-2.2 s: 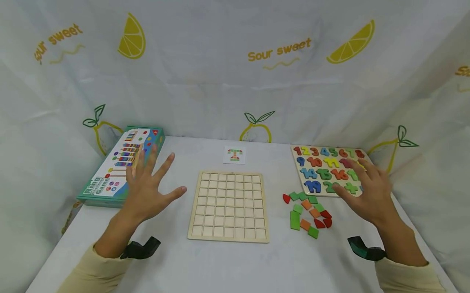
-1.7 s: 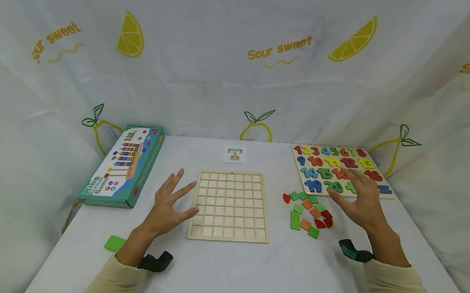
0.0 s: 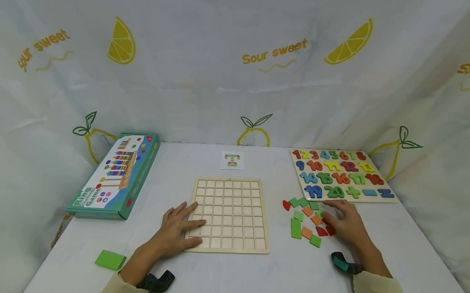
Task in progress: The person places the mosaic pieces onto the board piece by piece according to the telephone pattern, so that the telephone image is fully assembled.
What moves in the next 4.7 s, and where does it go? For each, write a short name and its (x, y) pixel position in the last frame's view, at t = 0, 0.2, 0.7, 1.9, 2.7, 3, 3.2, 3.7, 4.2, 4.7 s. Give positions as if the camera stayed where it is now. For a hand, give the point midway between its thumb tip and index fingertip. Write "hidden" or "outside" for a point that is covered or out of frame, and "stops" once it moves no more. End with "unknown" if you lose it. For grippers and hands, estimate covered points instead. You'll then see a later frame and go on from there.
green square tile: (319, 213) (320, 214) (328, 207) (312, 187) (254, 187) (248, 197) (247, 200) stops
right hand: (328, 209) (330, 209) (333, 210) (318, 189) (258, 191) (253, 198) (251, 201) (251, 203) (251, 199) (281, 191)

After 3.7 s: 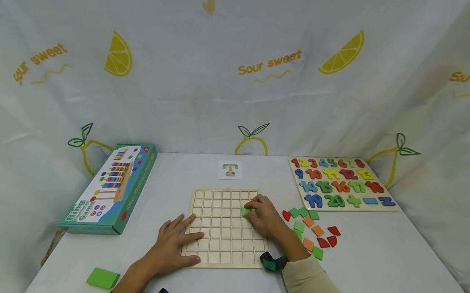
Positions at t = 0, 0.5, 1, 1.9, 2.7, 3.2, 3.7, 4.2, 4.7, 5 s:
red quarter-circle tile: (334, 230) (334, 230) (334, 230) (334, 230) (334, 230) (333, 224) (336, 222) (339, 211) (317, 194) (293, 188)
right hand: (250, 213) (250, 209) (280, 200) (336, 216) (337, 226) (336, 225) (340, 224) (342, 213) (319, 195) (295, 189)

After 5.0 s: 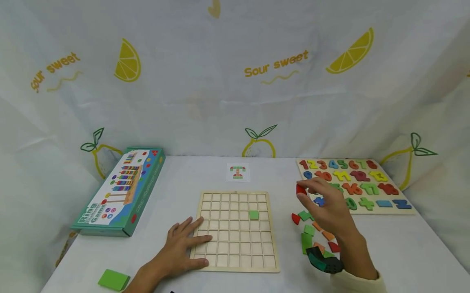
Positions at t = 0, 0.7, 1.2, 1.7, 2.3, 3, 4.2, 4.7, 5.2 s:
red quarter-circle tile: (301, 190) (259, 190) (254, 200) (252, 204) stops
right hand: (303, 191) (261, 192) (256, 203) (254, 206) (260, 197) (318, 198) (332, 225) (332, 225) (335, 215)

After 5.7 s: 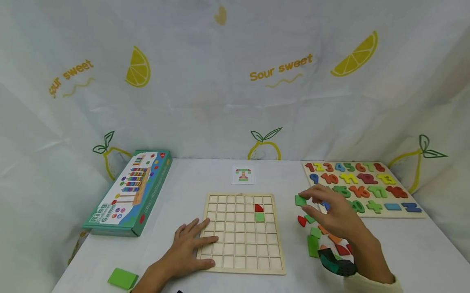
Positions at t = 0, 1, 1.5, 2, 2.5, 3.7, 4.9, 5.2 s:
green square tile: (300, 200) (251, 199) (249, 205) stops
green square tile: (319, 217) (319, 217) (319, 217) (319, 217) (319, 217) (319, 217) (316, 203) (307, 195)
right hand: (306, 203) (255, 202) (253, 207) (255, 206) (279, 197) (327, 216) (322, 206) (313, 198)

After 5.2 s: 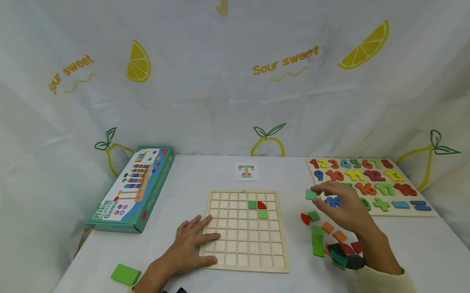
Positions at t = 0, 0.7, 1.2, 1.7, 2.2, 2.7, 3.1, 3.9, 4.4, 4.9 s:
green square tile: (311, 194) (254, 185) (245, 197) (242, 204) stops
green square tile: (314, 216) (314, 216) (314, 216) (314, 216) (314, 216) (314, 216) (314, 216) (314, 216) (313, 215) (316, 203)
right hand: (318, 196) (260, 188) (249, 199) (248, 205) (251, 194) (276, 189) (308, 196) (318, 216) (318, 218) (321, 206)

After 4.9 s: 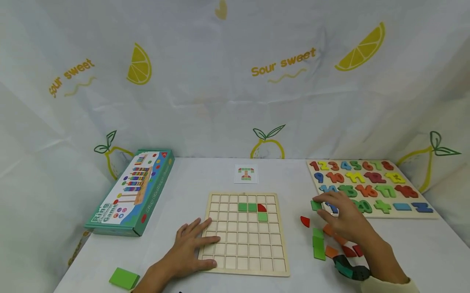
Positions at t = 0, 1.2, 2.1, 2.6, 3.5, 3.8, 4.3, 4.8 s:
green square tile: (316, 205) (266, 192) (233, 204) stops
right hand: (321, 208) (271, 196) (236, 205) (239, 206) (302, 206) (308, 215) (309, 222) (306, 222)

